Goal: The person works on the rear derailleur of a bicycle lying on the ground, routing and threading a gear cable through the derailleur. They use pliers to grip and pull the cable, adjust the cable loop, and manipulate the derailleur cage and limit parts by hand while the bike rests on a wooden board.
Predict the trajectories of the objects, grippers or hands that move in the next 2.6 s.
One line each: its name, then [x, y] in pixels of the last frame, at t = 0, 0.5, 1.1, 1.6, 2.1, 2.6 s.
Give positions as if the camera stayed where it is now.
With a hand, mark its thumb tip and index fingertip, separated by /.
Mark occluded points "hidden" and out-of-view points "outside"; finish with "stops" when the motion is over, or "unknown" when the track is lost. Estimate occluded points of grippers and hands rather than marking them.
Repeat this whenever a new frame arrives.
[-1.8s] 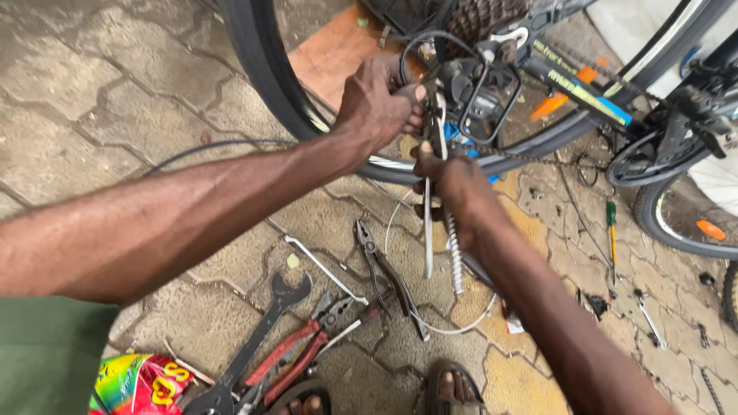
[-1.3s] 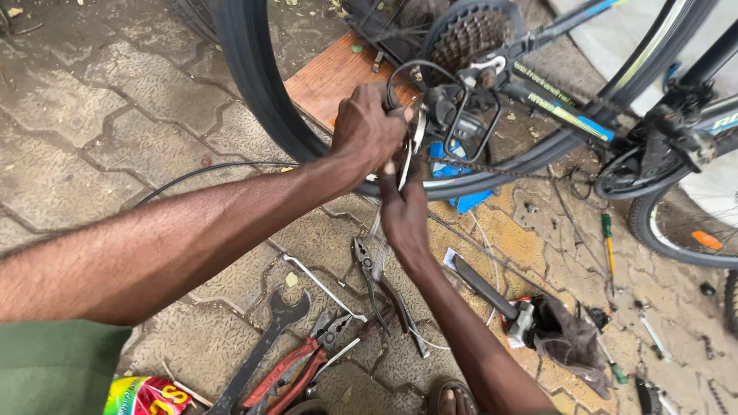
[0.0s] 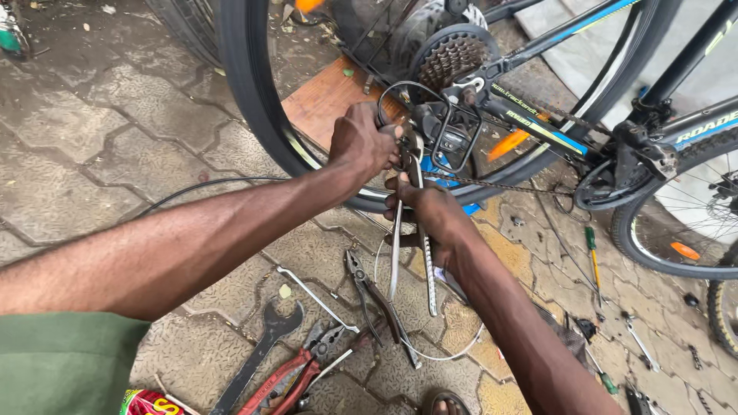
silver groove-joint pliers: [413, 202] [395, 183] [371, 281] [355, 292] stops
black rear derailleur: [441, 129] [436, 130] [433, 130] [429, 126] [422, 132] [423, 133]
left hand: [398, 129]/[388, 134] [396, 129]/[380, 129] [404, 137]/[400, 157] [397, 137]/[385, 160] [381, 123]/[361, 147] [397, 27]/[379, 26]
right hand: [404, 179]/[388, 192] [378, 185]/[383, 172] [365, 283]/[367, 283] [358, 267]/[366, 250] [621, 61]/[531, 55] [516, 144]/[518, 139]

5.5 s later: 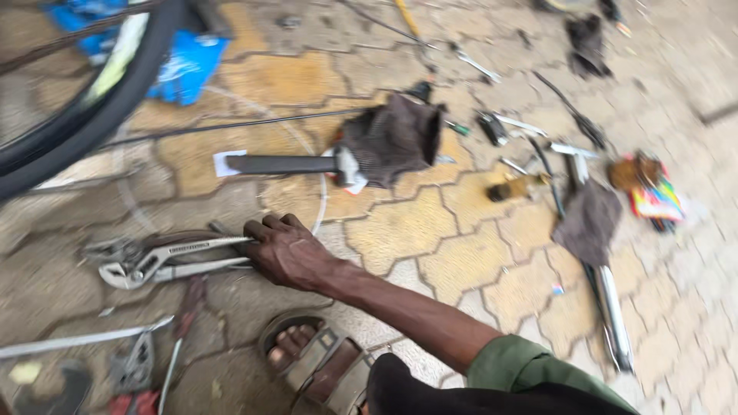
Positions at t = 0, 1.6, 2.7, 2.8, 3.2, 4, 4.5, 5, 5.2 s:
dark brown rag: [392, 138] [308, 211] [277, 205] stops
large black open-end wrench: [55, 390] [55, 390] [55, 390] [55, 390] outside outside stops
right hand: [258, 267]/[250, 257] [342, 226]/[332, 221] [144, 396]/[115, 408] outside outside [192, 236]/[190, 230] outside outside outside

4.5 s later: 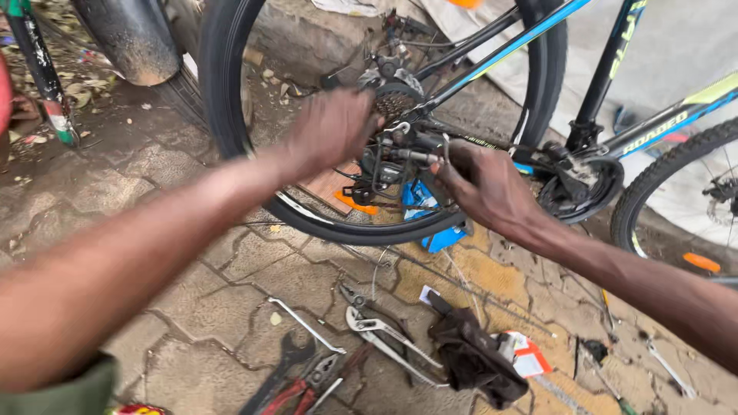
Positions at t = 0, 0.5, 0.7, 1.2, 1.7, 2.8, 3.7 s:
T-handle socket wrench: [424, 157] [407, 174] [404, 177] [397, 182] [399, 177] [401, 170] hidden
left hand: [379, 119]/[356, 113] [379, 171]/[374, 140] [376, 172]/[375, 143] [389, 184]/[376, 137] [390, 176]/[379, 141] [369, 167]/[345, 147] [432, 230]/[420, 194]
right hand: [436, 165]/[442, 179] [411, 188]/[414, 189] [407, 192]/[410, 184] [395, 197]/[397, 190] [397, 183]/[399, 177] [393, 172]/[399, 178] [420, 246]/[417, 241]

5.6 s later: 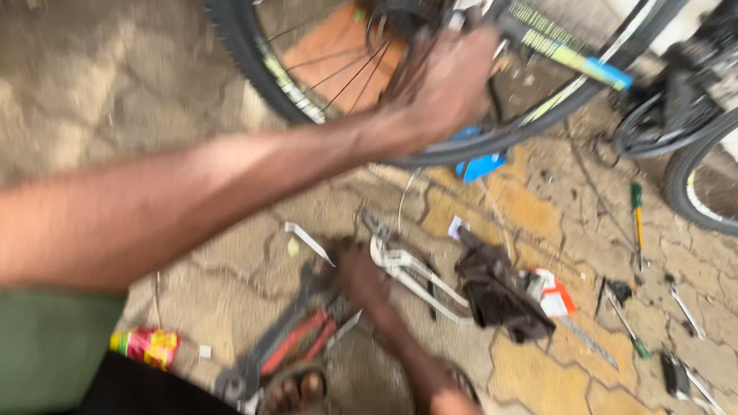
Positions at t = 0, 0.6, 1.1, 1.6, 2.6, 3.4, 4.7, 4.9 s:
silver offset ring spanner: [309, 242] [396, 190] [365, 155] [499, 90] [642, 6] [573, 6] outside [562, 174]
T-handle socket wrench: hidden [473, 56] [474, 59] [463, 51] [460, 64] [462, 61] [463, 80] [454, 80]
left hand: [481, 70]/[471, 66] [473, 64]/[451, 72] [467, 78]/[448, 86] [475, 73]/[466, 49] [484, 73]/[480, 60] [501, 22]/[479, 73] [430, 62]/[475, 61] [423, 53]/[465, 62]
right hand: [344, 258]/[345, 242] [384, 202]/[388, 181] [366, 152]/[355, 140] [470, 113]/[475, 97] [637, 54]/[645, 15] outside outside [639, 91]/[614, 93]

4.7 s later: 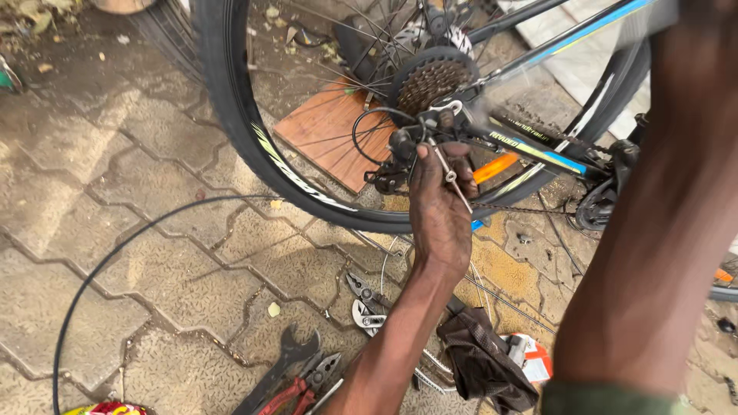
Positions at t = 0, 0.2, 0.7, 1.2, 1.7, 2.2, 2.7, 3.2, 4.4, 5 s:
silver offset ring spanner: [617, 35] [531, 262] hidden hidden hidden hidden hidden hidden hidden hidden
T-handle socket wrench: [447, 173] [443, 175] [441, 185] [443, 153] [429, 144] [430, 142] [440, 173] [439, 161] [441, 169] [441, 169]
black rear derailleur: [401, 156] [401, 156] [401, 156] [401, 156] [405, 153] [406, 150] [416, 151] [414, 152] [418, 154] [413, 158]
left hand: [418, 158]/[457, 158] [413, 150]/[449, 159] [437, 145]/[442, 166] [424, 165]/[441, 162] [381, 174]/[376, 184] [379, 166]/[365, 169] [397, 147]/[403, 149] [404, 143]/[408, 147] [403, 147]/[396, 138] [403, 140]/[391, 128]
right hand: outside [597, 186]/[576, 184] [460, 211]/[432, 207] [472, 150]/[490, 112] [430, 157]/[438, 118] [434, 180]/[417, 136] [411, 198]/[424, 157] [434, 174]/[447, 155] [415, 180]/[445, 150] [383, 179]/[408, 174]

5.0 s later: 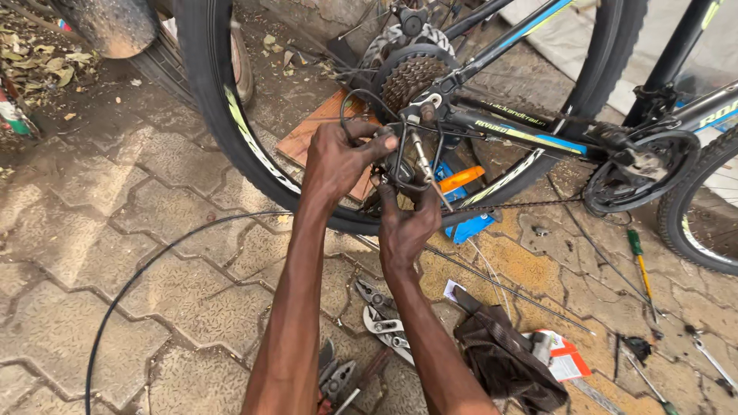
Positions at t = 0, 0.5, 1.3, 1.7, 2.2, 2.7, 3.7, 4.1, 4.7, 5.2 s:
T-handle socket wrench: [426, 167] [426, 167] [426, 167] [426, 167] [426, 170] [422, 169] [408, 144] [412, 136] [428, 161] [419, 158]
black rear derailleur: [401, 159] [398, 158] [385, 158] [394, 160] [396, 162] [398, 157] [396, 143] [397, 146] [404, 160] [401, 154]
left hand: [394, 143]/[383, 133] [396, 131]/[383, 134] [394, 149]/[378, 144] [398, 142]/[383, 143] [402, 143]/[369, 137] [402, 144]/[379, 142] [405, 148]/[393, 145] [406, 149]/[390, 149] [411, 148]/[400, 145] [409, 148]/[396, 141]
right hand: [382, 184]/[406, 177] [375, 180]/[393, 180] [365, 181]/[383, 176] [374, 186]/[388, 178] [406, 211]/[428, 199] [417, 205]/[423, 224] [369, 185]/[395, 166] [453, 119]/[460, 129] [463, 177]/[482, 149] [412, 186]/[387, 184]

